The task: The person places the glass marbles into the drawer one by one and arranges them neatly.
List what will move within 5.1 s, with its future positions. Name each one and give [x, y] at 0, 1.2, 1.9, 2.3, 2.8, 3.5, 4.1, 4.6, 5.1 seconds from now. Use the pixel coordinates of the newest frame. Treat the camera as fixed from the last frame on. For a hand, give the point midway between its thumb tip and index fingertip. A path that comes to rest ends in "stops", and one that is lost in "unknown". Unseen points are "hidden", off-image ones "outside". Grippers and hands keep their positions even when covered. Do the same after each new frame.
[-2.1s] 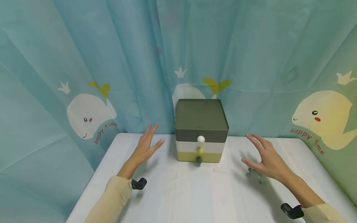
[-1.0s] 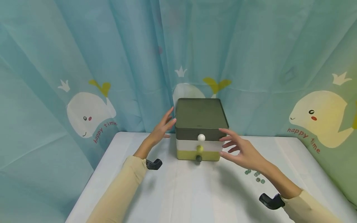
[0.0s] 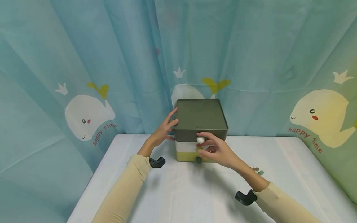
dark green drawer with white knob: [201, 137] [201, 137] [201, 139] [202, 142] [202, 147] [203, 154] [203, 158] stops
right hand: [198, 145] [199, 141] [199, 145] [199, 150] [200, 157] [202, 172] [202, 179] [203, 178] [212, 181]

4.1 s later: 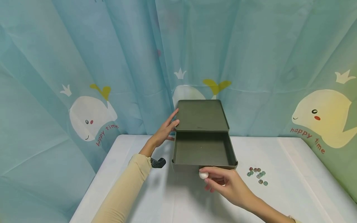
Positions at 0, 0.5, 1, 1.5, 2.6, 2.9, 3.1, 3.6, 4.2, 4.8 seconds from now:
right hand: [203, 178] [204, 178] [213, 181] [231, 187] [257, 162] [260, 160] [262, 162] [266, 169] [266, 173] [265, 175]

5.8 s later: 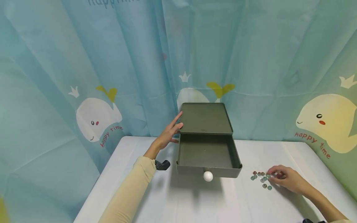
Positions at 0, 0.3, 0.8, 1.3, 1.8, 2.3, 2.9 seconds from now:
green glass marble: [268, 176] [268, 175] [271, 160] [269, 141] [265, 127] [256, 120] [234, 116]
right hand: [269, 179] [271, 177] [272, 162] [271, 143] [267, 130] [258, 123] [235, 118]

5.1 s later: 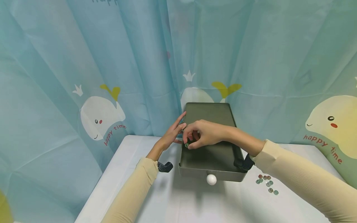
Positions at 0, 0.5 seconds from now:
green glass marble: [187, 146] [186, 159]

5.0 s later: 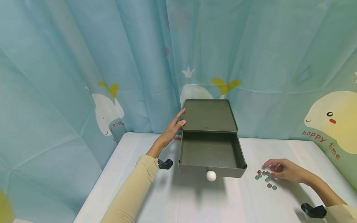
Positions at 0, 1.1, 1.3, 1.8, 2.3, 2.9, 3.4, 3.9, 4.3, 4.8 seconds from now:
red glass marble: [268, 173] [267, 173] [267, 173] [267, 173] [266, 172] [268, 162] [272, 145] [274, 133] [273, 126] [266, 121]
right hand: [268, 172] [268, 175] [268, 175] [268, 175] [268, 174] [270, 164] [274, 149] [275, 136] [274, 130] [268, 124]

